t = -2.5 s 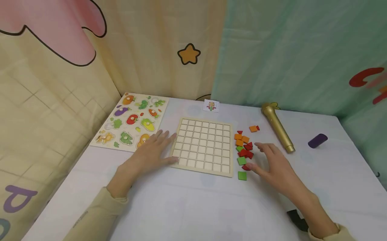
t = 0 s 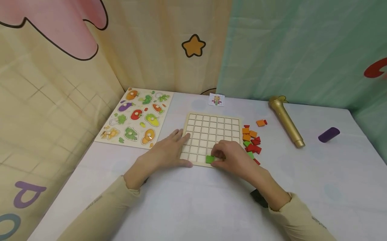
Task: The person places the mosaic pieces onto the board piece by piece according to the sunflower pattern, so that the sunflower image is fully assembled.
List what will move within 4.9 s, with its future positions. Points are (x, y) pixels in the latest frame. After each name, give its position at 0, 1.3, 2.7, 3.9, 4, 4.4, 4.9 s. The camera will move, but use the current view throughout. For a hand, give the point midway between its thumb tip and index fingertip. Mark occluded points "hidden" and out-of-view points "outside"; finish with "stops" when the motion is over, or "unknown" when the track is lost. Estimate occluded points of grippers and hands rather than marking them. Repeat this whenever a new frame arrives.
green square tile: (247, 143) (247, 143) (244, 144) (211, 152) stops
right hand: (210, 163) (245, 141) (242, 147) (208, 153) (208, 153) (220, 145) (242, 141)

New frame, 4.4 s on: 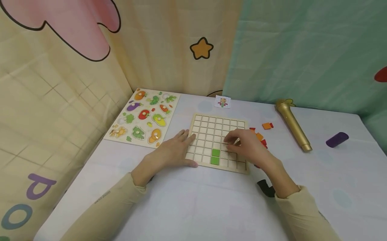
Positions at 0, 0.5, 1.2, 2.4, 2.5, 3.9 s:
green square tile: (254, 158) (254, 158) (254, 158) (225, 146) (221, 144) (217, 146)
right hand: (225, 146) (247, 142) (252, 160) (223, 149) (219, 146) (252, 133)

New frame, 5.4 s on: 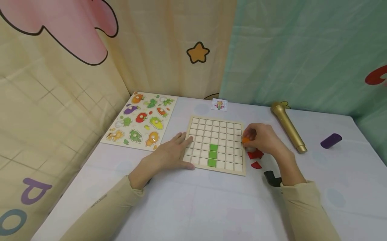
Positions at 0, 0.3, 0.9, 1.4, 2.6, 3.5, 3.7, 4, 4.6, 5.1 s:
orange square tile: (246, 141) (229, 139) (214, 140) stops
orange square tile: hidden hidden hidden hidden (247, 133) (235, 128) (222, 127) (216, 127) stops
right hand: (243, 142) (227, 140) (212, 140) (213, 141) (245, 132) (232, 128) (221, 128) (214, 127) (232, 127) (249, 135)

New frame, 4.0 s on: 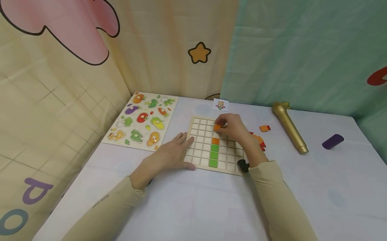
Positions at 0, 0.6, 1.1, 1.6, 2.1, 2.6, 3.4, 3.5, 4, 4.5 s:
orange round tile: hidden hidden hidden (256, 134) (233, 134) (219, 134) stops
right hand: (215, 128) (233, 127) (250, 135) (253, 134) (230, 135) (217, 133) (216, 134) (215, 134) (227, 128) (249, 131)

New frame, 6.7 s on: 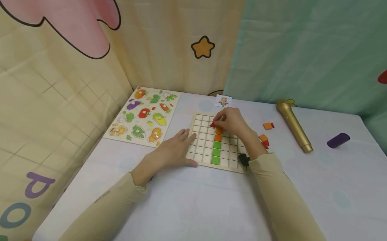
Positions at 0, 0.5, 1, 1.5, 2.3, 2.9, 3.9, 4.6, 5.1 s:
orange square tile: (263, 137) (263, 137) (263, 137) (262, 136) (218, 131) (211, 131) stops
right hand: (213, 122) (243, 128) (262, 136) (260, 135) (215, 130) (208, 131) (216, 131) (249, 133) (265, 144)

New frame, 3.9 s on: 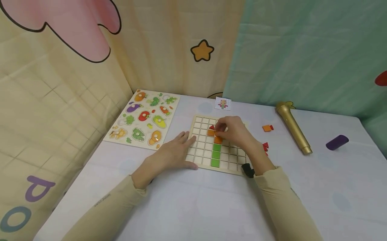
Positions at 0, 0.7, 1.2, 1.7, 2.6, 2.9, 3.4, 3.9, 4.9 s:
red triangle tile: hidden hidden (265, 146) (265, 145) (231, 138) (214, 137) (210, 139) stops
right hand: (215, 133) (248, 136) (264, 146) (265, 146) (231, 136) (214, 135) (209, 135) (208, 137) (251, 139)

